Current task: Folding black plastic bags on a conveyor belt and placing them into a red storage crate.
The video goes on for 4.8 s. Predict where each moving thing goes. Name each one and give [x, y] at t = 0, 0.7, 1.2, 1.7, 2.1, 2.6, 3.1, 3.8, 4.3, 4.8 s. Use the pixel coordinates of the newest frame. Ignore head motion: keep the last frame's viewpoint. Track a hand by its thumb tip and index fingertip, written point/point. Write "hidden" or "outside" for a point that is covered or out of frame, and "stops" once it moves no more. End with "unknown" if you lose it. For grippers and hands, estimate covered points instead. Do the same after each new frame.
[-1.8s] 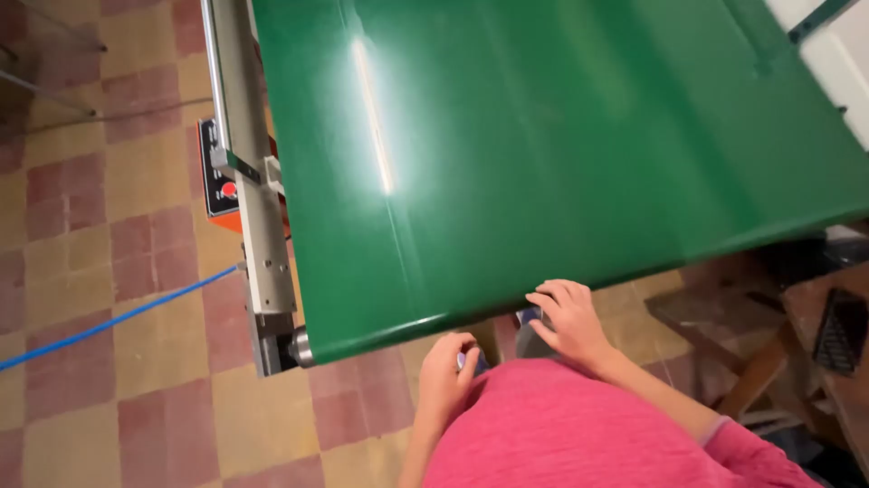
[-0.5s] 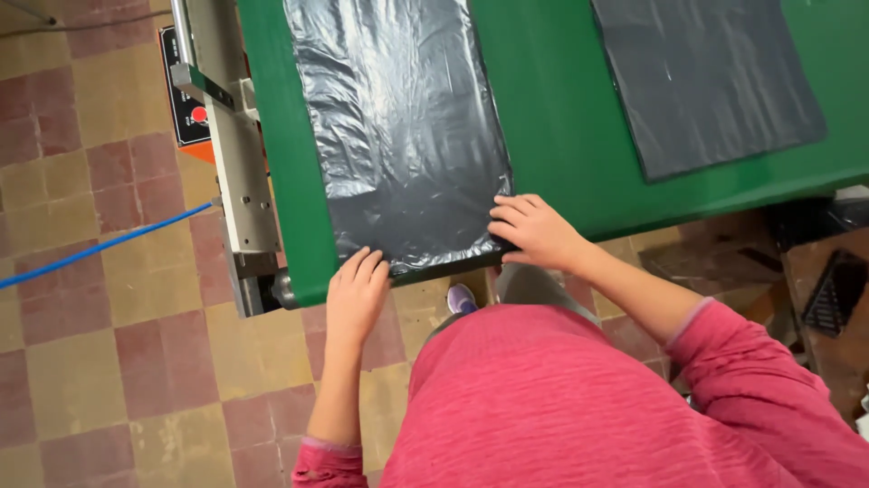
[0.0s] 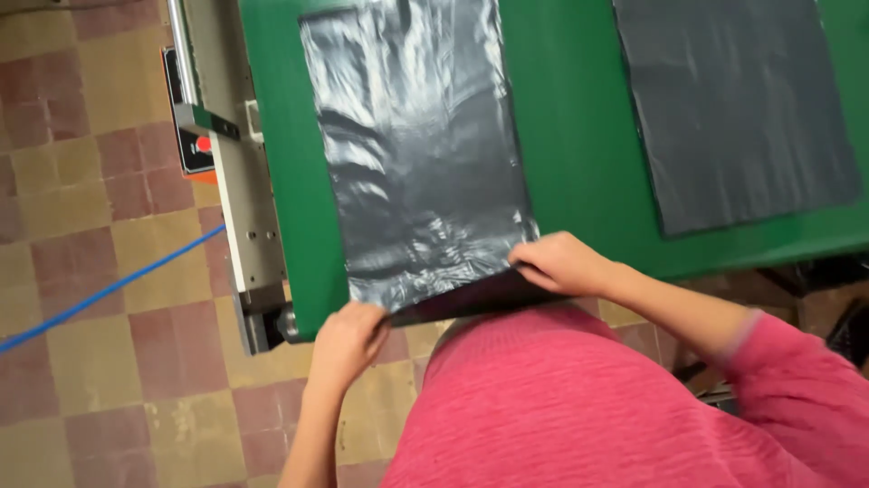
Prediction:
black plastic bag: [418, 152] [425, 181] [429, 174] [453, 208] [433, 270] [434, 290] [449, 182] stops
black plastic bag: [736, 102] [736, 102] [736, 102] [736, 102] [736, 102] [736, 102] [736, 102] [666, 85] [616, 89] [628, 81]
left hand: [383, 323]/[378, 314] [342, 129]/[321, 117] [296, 170]/[348, 159] [452, 220]/[423, 175] [390, 351]/[384, 347] [411, 298]/[393, 305] [668, 300]/[666, 264] [564, 140]/[567, 136] [522, 39]/[507, 45] [506, 79]/[559, 72]
right hand: [522, 271]/[515, 264] [443, 106]/[448, 80] [496, 173]/[492, 173] [422, 209]/[421, 162] [435, 349]/[409, 311] [461, 285]/[443, 297] [739, 252]/[738, 205] [749, 84]/[741, 73] outside [685, 39]/[690, 25]

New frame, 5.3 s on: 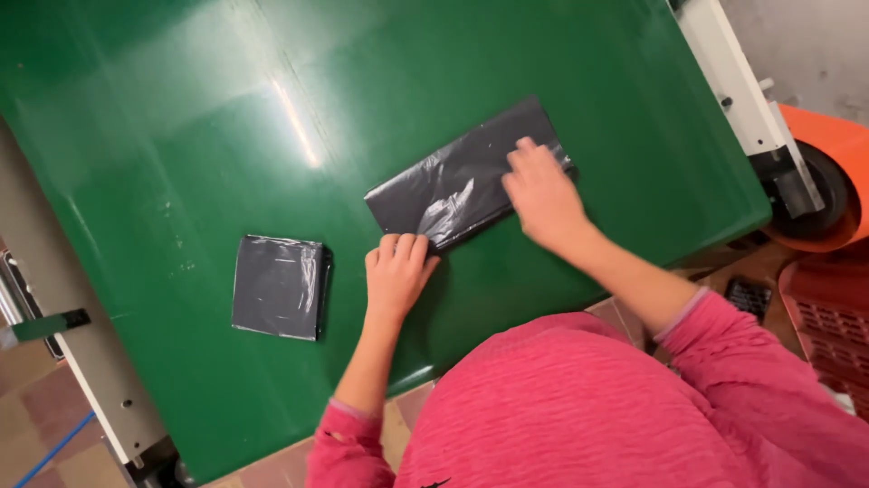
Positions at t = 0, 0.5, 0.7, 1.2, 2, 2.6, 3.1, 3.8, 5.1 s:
black plastic bag: [280, 286] [280, 286] [280, 286] [280, 286] [292, 314] outside outside hidden hidden
black plastic bag: [468, 176] [515, 228] [516, 241] [236, 380] [284, 339] outside outside hidden hidden
black plastic bag: hidden hidden hidden hidden hidden hidden hidden [101, 185] [255, 421]
left hand: [434, 260]/[417, 232] [467, 180]/[476, 205] [495, 194]/[466, 182] [263, 292]/[249, 284] [276, 279]/[257, 266] [618, 348]/[621, 324] [585, 374]/[578, 355] outside/[371, 487] outside
right hand: [520, 195]/[512, 179] [541, 227]/[525, 222] [547, 222]/[527, 215] [344, 304]/[341, 273] [297, 306]/[294, 243] outside outside [406, 470]/[381, 450] [358, 459]/[355, 439]

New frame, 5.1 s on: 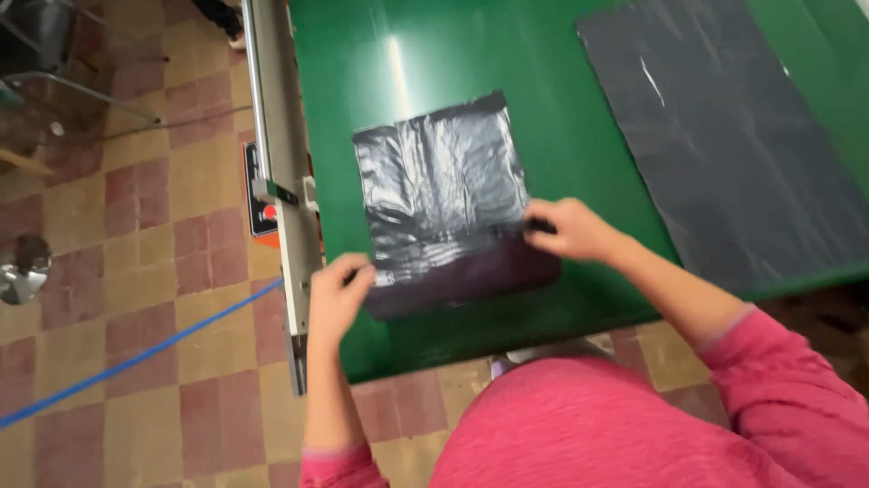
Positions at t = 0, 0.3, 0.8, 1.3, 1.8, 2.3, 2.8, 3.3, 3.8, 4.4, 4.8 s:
black plastic bag: [448, 203] [454, 224] [455, 227] [462, 218] [471, 230] [491, 261] [466, 242] stops
black plastic bag: [720, 142] [720, 142] [720, 142] [720, 142] [720, 142] [720, 142] [732, 137] [728, 123] [669, 113] [698, 104] [713, 125]
left hand: [370, 272]/[368, 267] [368, 182]/[365, 180] [399, 201]/[373, 195] [366, 223]/[380, 214] [421, 301]/[420, 295] [454, 263]/[442, 269] [643, 292]/[624, 257] [699, 311]/[686, 303] [567, 89]/[560, 95] [584, 133]/[617, 131] [628, 197]/[584, 175]
right hand: [529, 241]/[528, 226] [487, 161]/[490, 142] [476, 150]/[473, 139] [534, 230]/[530, 224] [488, 299]/[462, 269] [522, 262]/[507, 261] [692, 300]/[681, 252] [813, 284]/[794, 246] [678, 48]/[678, 37] [715, 76]/[720, 63] [757, 168]/[757, 159]

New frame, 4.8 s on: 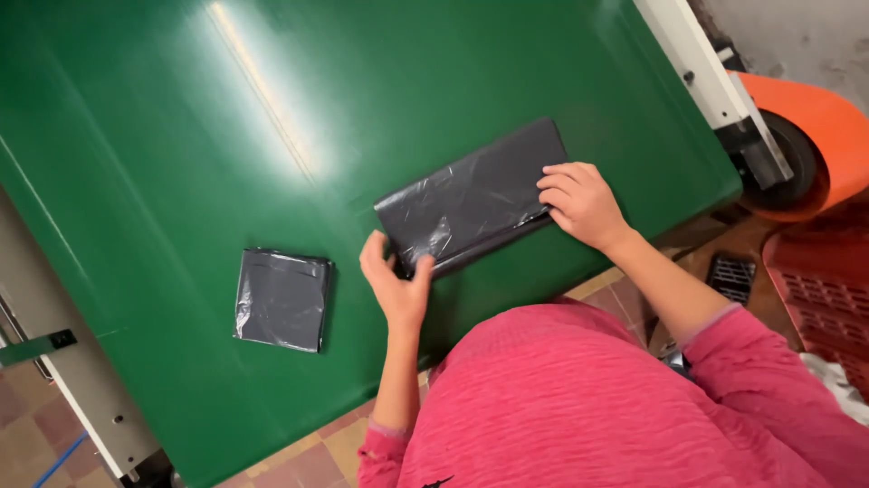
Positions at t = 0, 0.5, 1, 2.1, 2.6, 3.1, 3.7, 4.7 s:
black plastic bag: [282, 300] [282, 300] [282, 300] [260, 291] [363, 287] outside outside hidden
black plastic bag: [472, 198] [493, 202] [505, 211] [242, 291] [368, 289] outside outside hidden
left hand: [430, 254]/[381, 234] [462, 285]/[458, 284] [481, 194]/[454, 190] [233, 272]/[190, 254] [358, 290]/[351, 269] [551, 330]/[552, 317] [522, 358]/[519, 347] [293, 448]/[274, 435]
right hand: [551, 206]/[547, 200] [503, 272]/[477, 247] [537, 226]/[519, 215] [276, 294]/[281, 244] [377, 300]/[377, 249] outside [860, 259]/outside [351, 402]/[323, 373]

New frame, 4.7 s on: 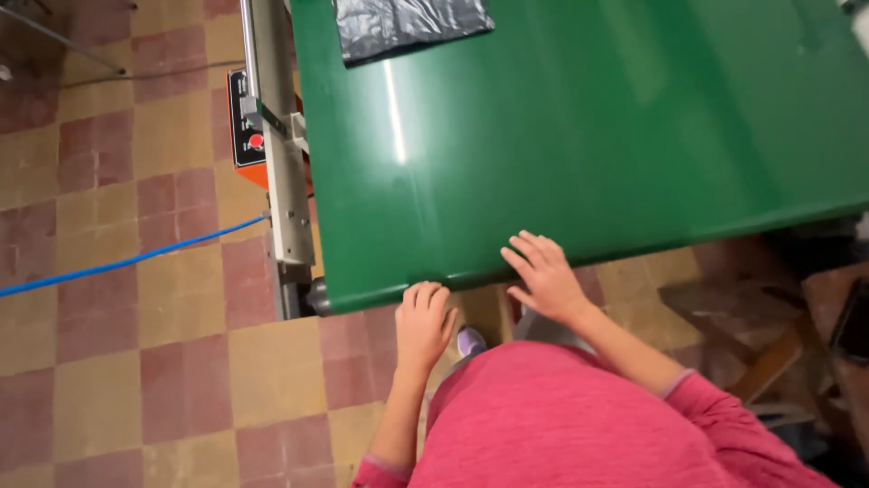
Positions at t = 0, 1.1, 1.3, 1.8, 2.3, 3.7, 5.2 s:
black plastic bag: [410, 23] [393, 178] [380, 214] [395, 225] [410, 221] [412, 294] [424, 224]
black plastic bag: hidden [628, 188] [628, 188] [628, 188] [628, 188] [628, 188] [658, 129]
left hand: [455, 313]/[446, 293] [318, 274]/[317, 269] [283, 183]/[285, 184] [322, 181]/[297, 165] [307, 201]/[345, 202] [377, 271]/[355, 287] [520, 124]/[508, 121]
right hand: [513, 291]/[506, 249] [490, 247]/[487, 239] [431, 148]/[432, 141] [423, 149]/[425, 136] [477, 247]/[470, 242] [444, 307]/[442, 298] [615, 97]/[620, 73]

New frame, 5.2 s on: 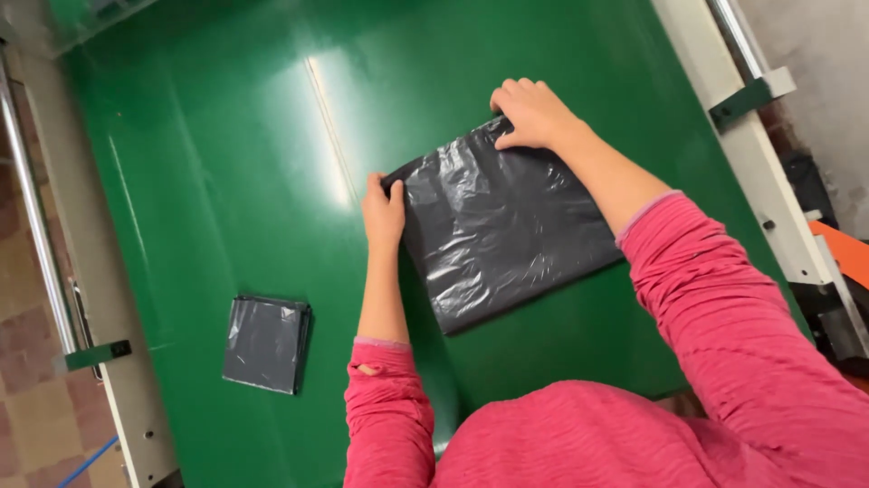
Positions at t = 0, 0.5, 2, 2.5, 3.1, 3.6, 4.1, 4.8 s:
black plastic bag: [266, 344] [266, 344] [266, 344] [257, 333] [270, 353] [387, 399] outside outside
black plastic bag: [502, 224] [506, 244] [590, 256] [273, 308] [283, 337] [393, 379] outside outside
left hand: [398, 181]/[385, 178] [390, 235]/[446, 213] [550, 253]/[542, 245] [223, 311]/[203, 308] [255, 318]/[232, 307] [377, 391]/[378, 378] [633, 484]/[654, 462] [534, 467]/[534, 442]
right hand: [498, 142]/[499, 115] [553, 200]/[553, 191] [593, 290]/[600, 279] [290, 327]/[290, 304] [283, 344]/[298, 301] [404, 385]/[410, 330] outside [814, 434]/[839, 428]

